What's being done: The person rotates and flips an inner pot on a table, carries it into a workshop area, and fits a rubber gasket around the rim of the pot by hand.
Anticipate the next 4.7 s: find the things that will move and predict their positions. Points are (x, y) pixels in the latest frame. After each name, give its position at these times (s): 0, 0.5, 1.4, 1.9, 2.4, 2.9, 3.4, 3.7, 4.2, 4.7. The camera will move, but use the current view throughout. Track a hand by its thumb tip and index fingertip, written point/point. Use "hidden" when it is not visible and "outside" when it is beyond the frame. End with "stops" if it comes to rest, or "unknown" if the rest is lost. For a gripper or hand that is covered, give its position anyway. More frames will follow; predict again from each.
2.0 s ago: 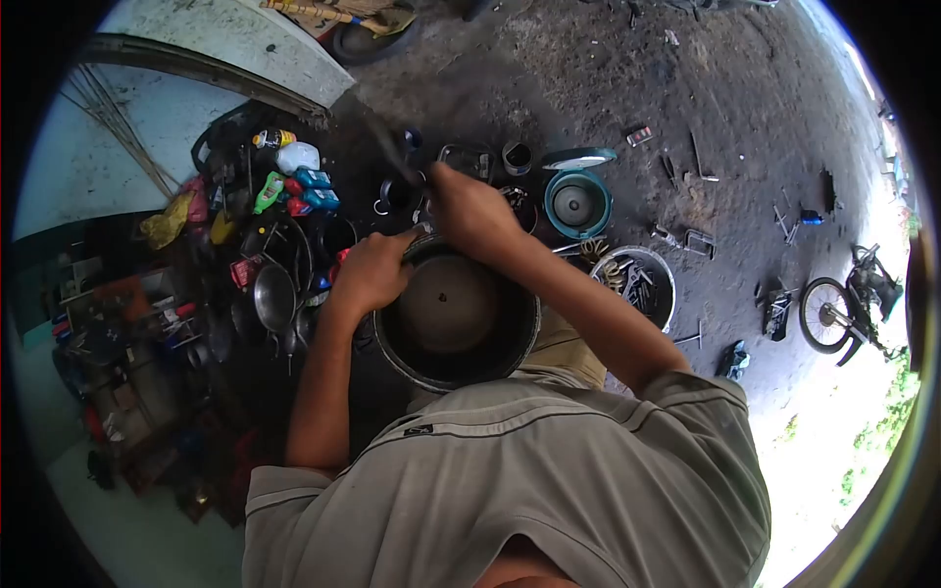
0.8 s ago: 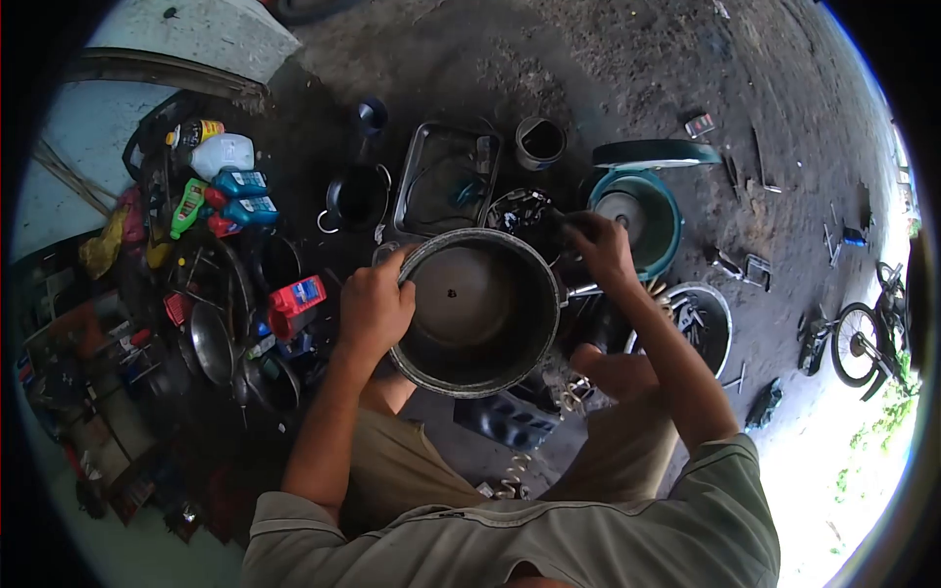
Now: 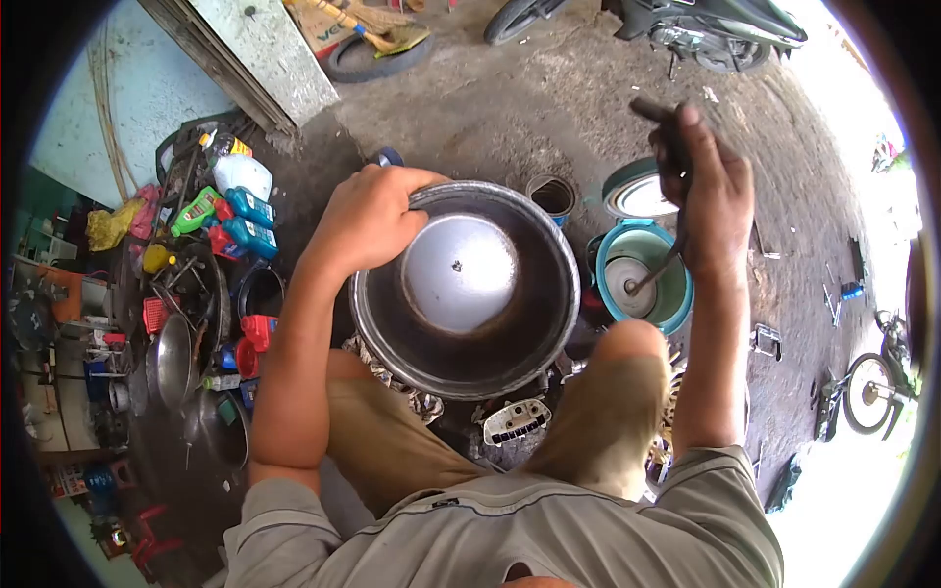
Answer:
round metal inner pot: (465, 290) (468, 359) (469, 394) (468, 396) (468, 393) (471, 394) (473, 388) (474, 389) (474, 393) (471, 396)
dark rubber gasket strip: (672, 144) (615, 370) (587, 417) (584, 372) (590, 365) (598, 368) (600, 420) (590, 400) (581, 343) (576, 328)
left hand: (414, 214)/(441, 185) (447, 276)/(485, 257) (459, 304)/(483, 286) (461, 306)/(488, 287) (461, 303)/(490, 288) (468, 305)/(495, 290) (461, 296)/(488, 277) (462, 299)/(489, 279) (463, 305)/(491, 288) (465, 308)/(487, 296)
right hand: (674, 117)/(643, 115) (618, 352)/(610, 353) (569, 410)/(572, 402) (559, 368)/(566, 358) (553, 361)/(563, 359) (559, 363)/(567, 355) (600, 399)/(599, 392) (576, 395)/(578, 387) (557, 349)/(567, 338) (542, 336)/(549, 326)

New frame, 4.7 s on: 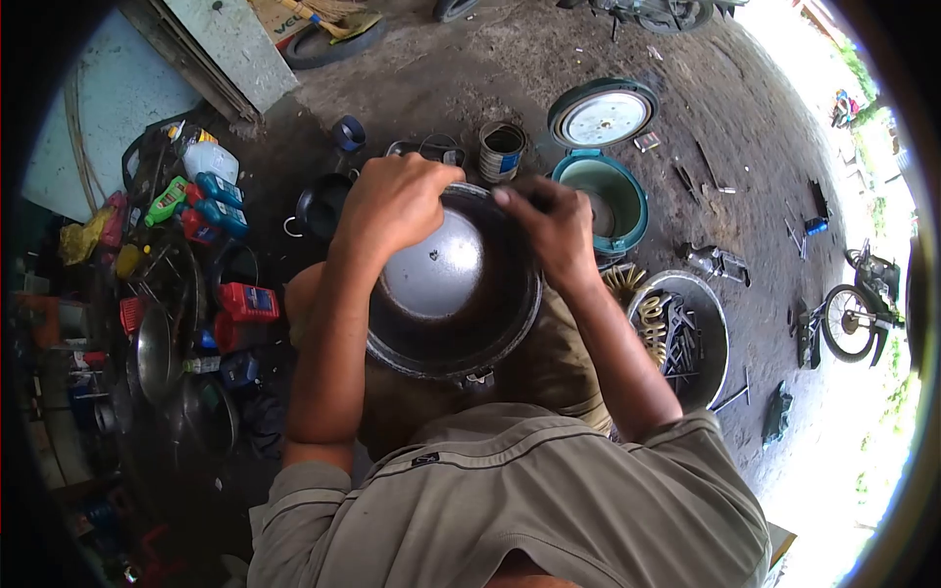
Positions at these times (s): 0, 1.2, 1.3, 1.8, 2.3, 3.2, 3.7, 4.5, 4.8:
dark rubber gasket strip: (532, 197) (547, 214) (506, 178) (486, 169) (538, 233) (545, 233) (546, 230) (554, 321) (522, 201)
left hand: (432, 192)/(450, 184) (428, 194)/(439, 180) (423, 194)/(444, 162) (420, 195)/(453, 131) (383, 221)/(393, 196) (424, 206)/(450, 185) stops
right hand: (502, 203)/(509, 202) (506, 214)/(510, 211) (478, 194)/(490, 192) (460, 185)/(472, 183) (503, 232)/(509, 226) (518, 238)/(527, 234) (521, 234)/(529, 234) (529, 305)/(537, 302) (513, 201)/(519, 203)

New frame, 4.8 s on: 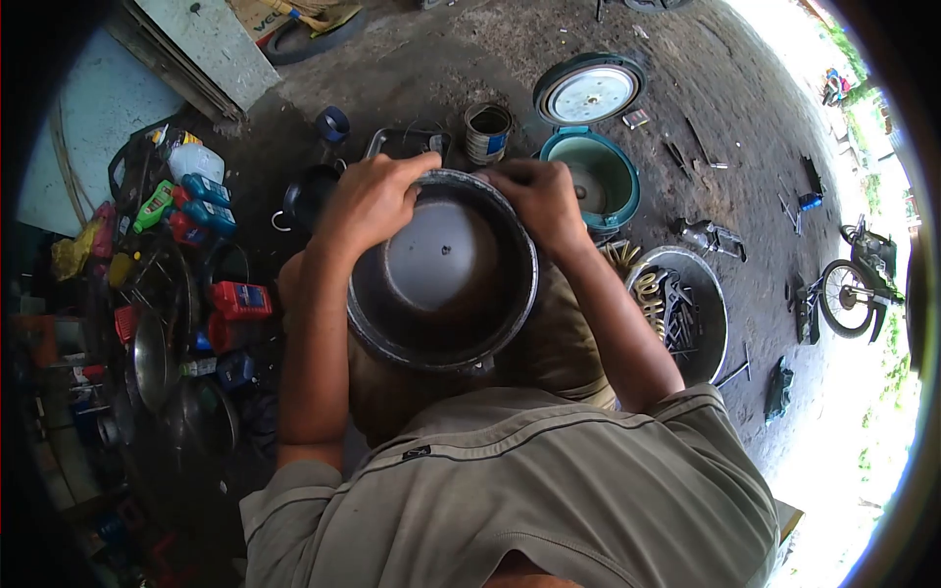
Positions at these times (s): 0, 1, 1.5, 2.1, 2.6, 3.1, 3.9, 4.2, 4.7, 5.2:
dark rubber gasket strip: (509, 176) (554, 247) (541, 208) (540, 234) (542, 229) (540, 225) (445, 149) (497, 167) (519, 183) (534, 200)
left hand: (416, 186)/(433, 162) (411, 186)/(429, 161) (409, 185)/(428, 163) (402, 189)/(413, 173) stops
right hand: (500, 177)/(506, 180) (522, 240)/(537, 240) (505, 211)/(525, 211) (506, 206)/(521, 203) (509, 210)/(523, 207) (506, 210)/(521, 207) (429, 173)/(455, 161) (466, 184)/(486, 182) (485, 193)/(501, 194) (503, 209)/(518, 213)

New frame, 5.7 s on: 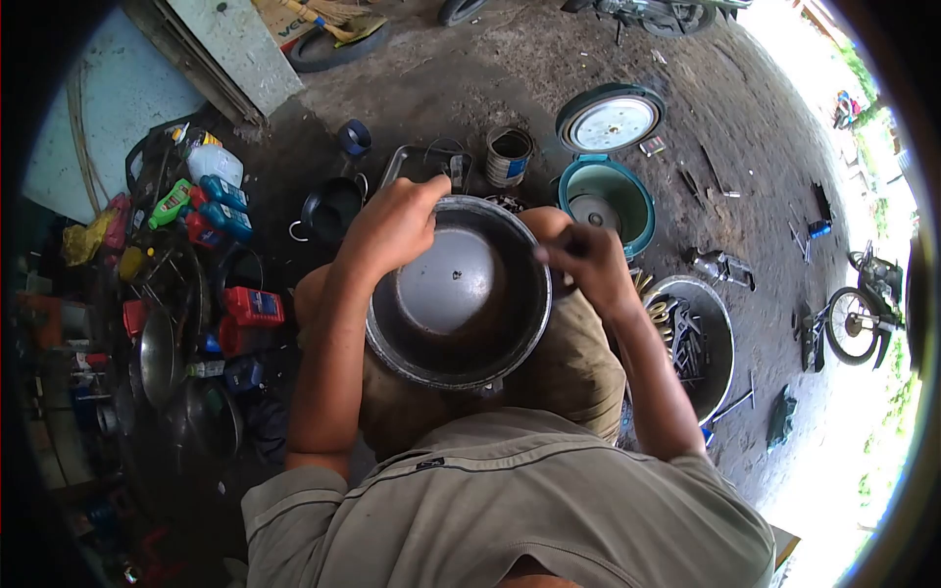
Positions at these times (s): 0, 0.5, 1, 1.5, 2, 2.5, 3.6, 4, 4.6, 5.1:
dark rubber gasket strip: (566, 250) (566, 293) (567, 301) (561, 311) (563, 313) (561, 310) (539, 212) (563, 252) (516, 182) (541, 211)
left hand: (429, 213)/(435, 201) (432, 211)/(435, 196) (433, 210)/(433, 196) (432, 214)/(436, 196) (517, 298)/(562, 275) (436, 219)/(452, 183) (512, 192)/(469, 213) (514, 192)/(472, 213) (506, 174)/(466, 208) (503, 204)/(484, 208)
right hand: (532, 251)/(544, 254) (545, 282)/(553, 287) (541, 290)/(551, 299) (539, 308)/(548, 313) (543, 313)/(546, 320) (540, 311)/(543, 319) (520, 225)/(534, 231) (532, 260)/(548, 262) (493, 202)/(512, 204) (515, 225)/(530, 224)

